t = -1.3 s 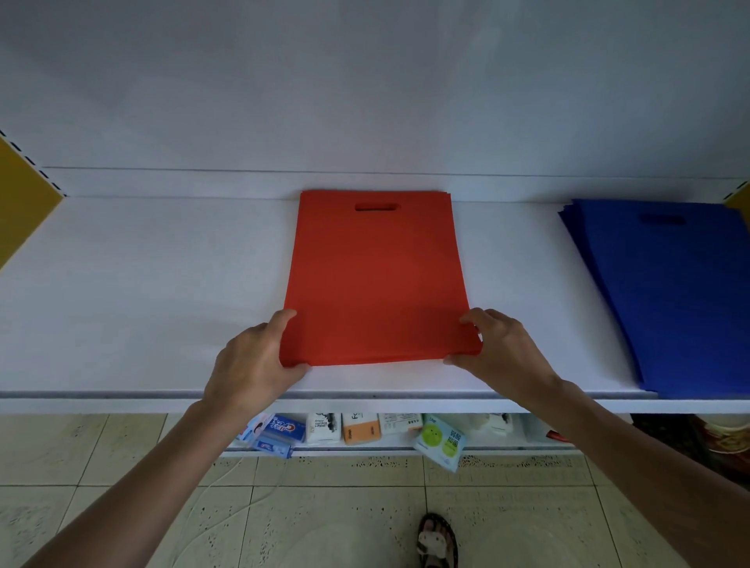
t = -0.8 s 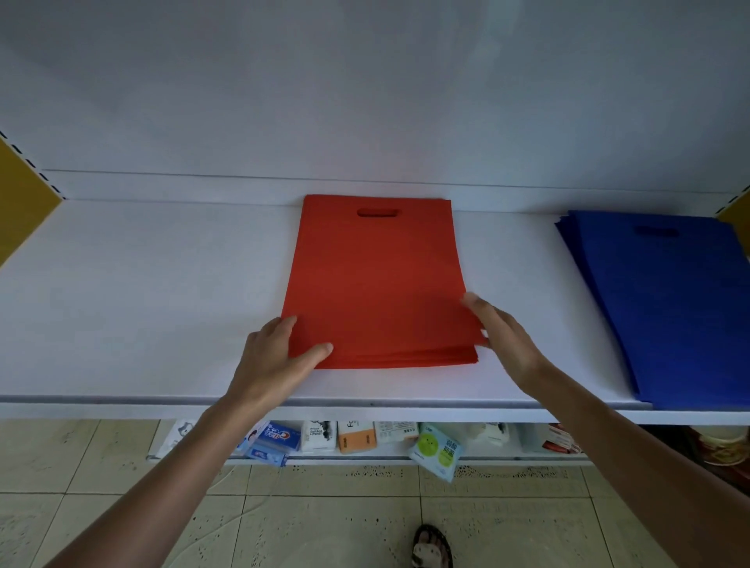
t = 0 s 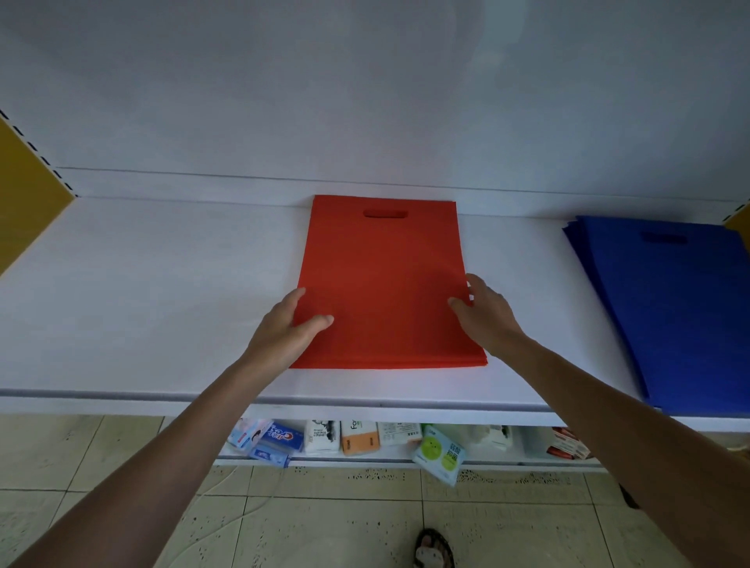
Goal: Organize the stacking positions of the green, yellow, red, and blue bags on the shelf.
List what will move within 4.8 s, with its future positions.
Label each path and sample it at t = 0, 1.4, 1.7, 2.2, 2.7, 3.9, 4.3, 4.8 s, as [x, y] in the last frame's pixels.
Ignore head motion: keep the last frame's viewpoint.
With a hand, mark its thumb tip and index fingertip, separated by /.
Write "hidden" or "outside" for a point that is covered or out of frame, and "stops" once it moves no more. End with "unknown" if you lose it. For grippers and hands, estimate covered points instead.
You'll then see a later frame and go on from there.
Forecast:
left hand: [331, 309]/[308, 278] [316, 294]/[292, 265] [326, 313]/[297, 287] [341, 359]/[297, 294] [334, 340]/[305, 289] [318, 362]/[303, 299] [324, 364]/[304, 298] [331, 350]/[295, 295]
right hand: [454, 294]/[461, 273] [465, 271]/[476, 258] [471, 297]/[474, 278] [458, 273]/[474, 248] [442, 265]/[453, 241] [438, 371]/[450, 296] [436, 366]/[449, 298] [468, 303]/[479, 270]

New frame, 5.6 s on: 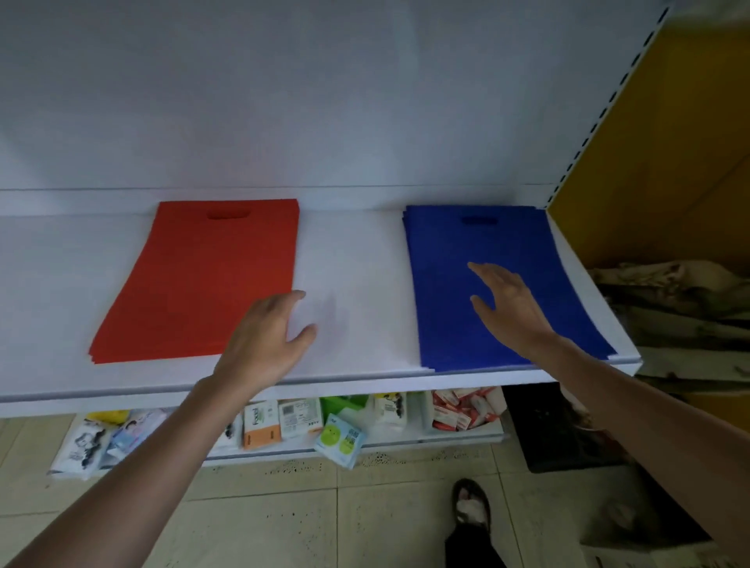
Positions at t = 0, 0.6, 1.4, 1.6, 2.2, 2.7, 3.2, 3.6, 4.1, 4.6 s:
stack of blue bags: [495, 285] [485, 289] [479, 280] [476, 279] [488, 272] [485, 269] [485, 270] [488, 269] [486, 269] [482, 273]
left hand: [313, 320]/[302, 285] [470, 268]/[432, 248] [455, 214]/[432, 227] [434, 225]/[406, 235] [482, 341]/[439, 274] [474, 338]/[443, 274] [474, 333]/[449, 277] [478, 340]/[450, 273] [478, 345]/[448, 278] [460, 234]/[434, 221]
right hand: [473, 294]/[473, 258] [540, 258]/[553, 236] [513, 233]/[525, 206] [530, 234]/[539, 211] [557, 342]/[562, 281] [555, 337]/[559, 282] [557, 334]/[562, 294] [560, 334]/[560, 281] [559, 341]/[558, 277] [521, 220]/[537, 209]

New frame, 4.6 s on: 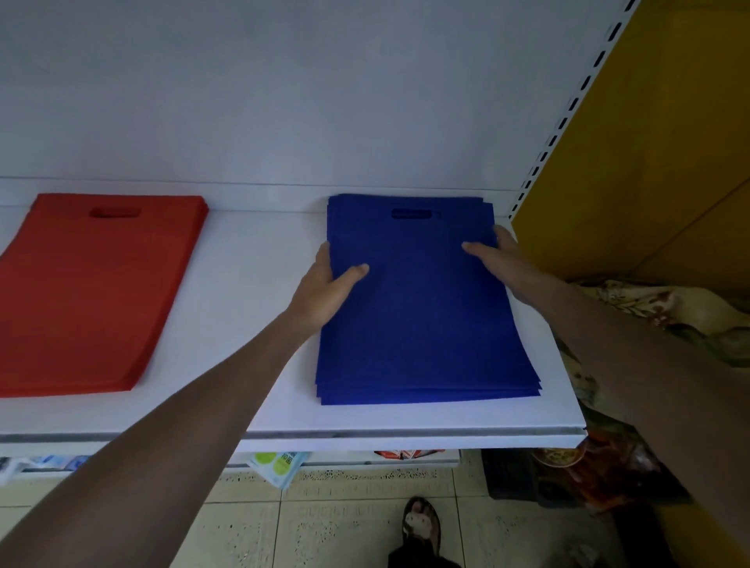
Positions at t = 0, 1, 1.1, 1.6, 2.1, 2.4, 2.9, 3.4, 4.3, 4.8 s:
left hand: [368, 256]/[347, 235] [349, 281]/[309, 263] [346, 318]/[312, 293] [346, 396]/[334, 341] [338, 383]/[344, 375] [338, 373]/[345, 375] [339, 344]/[351, 338] [342, 356]/[354, 348] [357, 367]/[345, 342] [357, 311]/[337, 295]
right hand: [460, 237]/[489, 221] [482, 277]/[509, 251] [487, 306]/[511, 278] [490, 394]/[488, 343] [486, 391]/[487, 369] [489, 384]/[485, 369] [481, 372]/[480, 341] [476, 396]/[467, 388] [590, 331]/[583, 326] [490, 301]/[506, 280]

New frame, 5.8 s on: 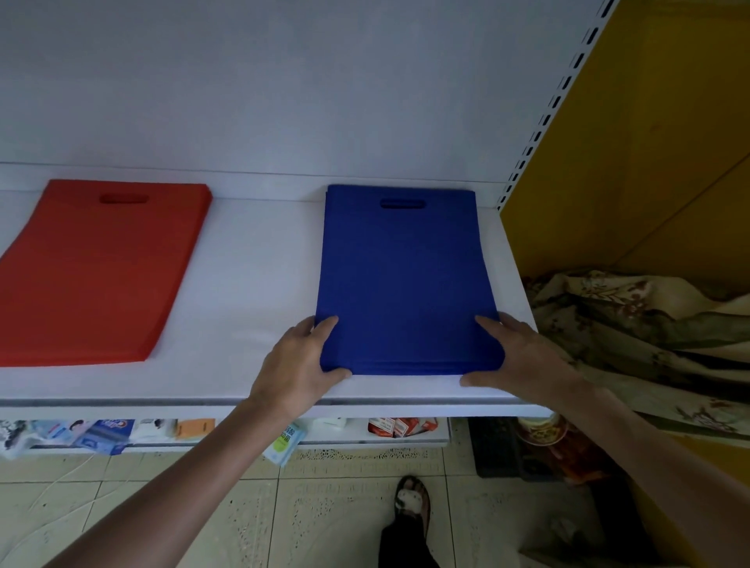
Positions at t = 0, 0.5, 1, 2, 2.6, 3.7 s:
left hand: [354, 361]/[335, 304] [357, 365]/[335, 307] [343, 361]/[330, 314] [363, 308]/[337, 271] [349, 319]/[343, 288] [360, 289]/[345, 259]
right hand: [456, 372]/[473, 307] [460, 372]/[474, 309] [471, 367]/[484, 317] [475, 278]/[480, 261] [493, 290]/[488, 273] [473, 279]/[480, 249]

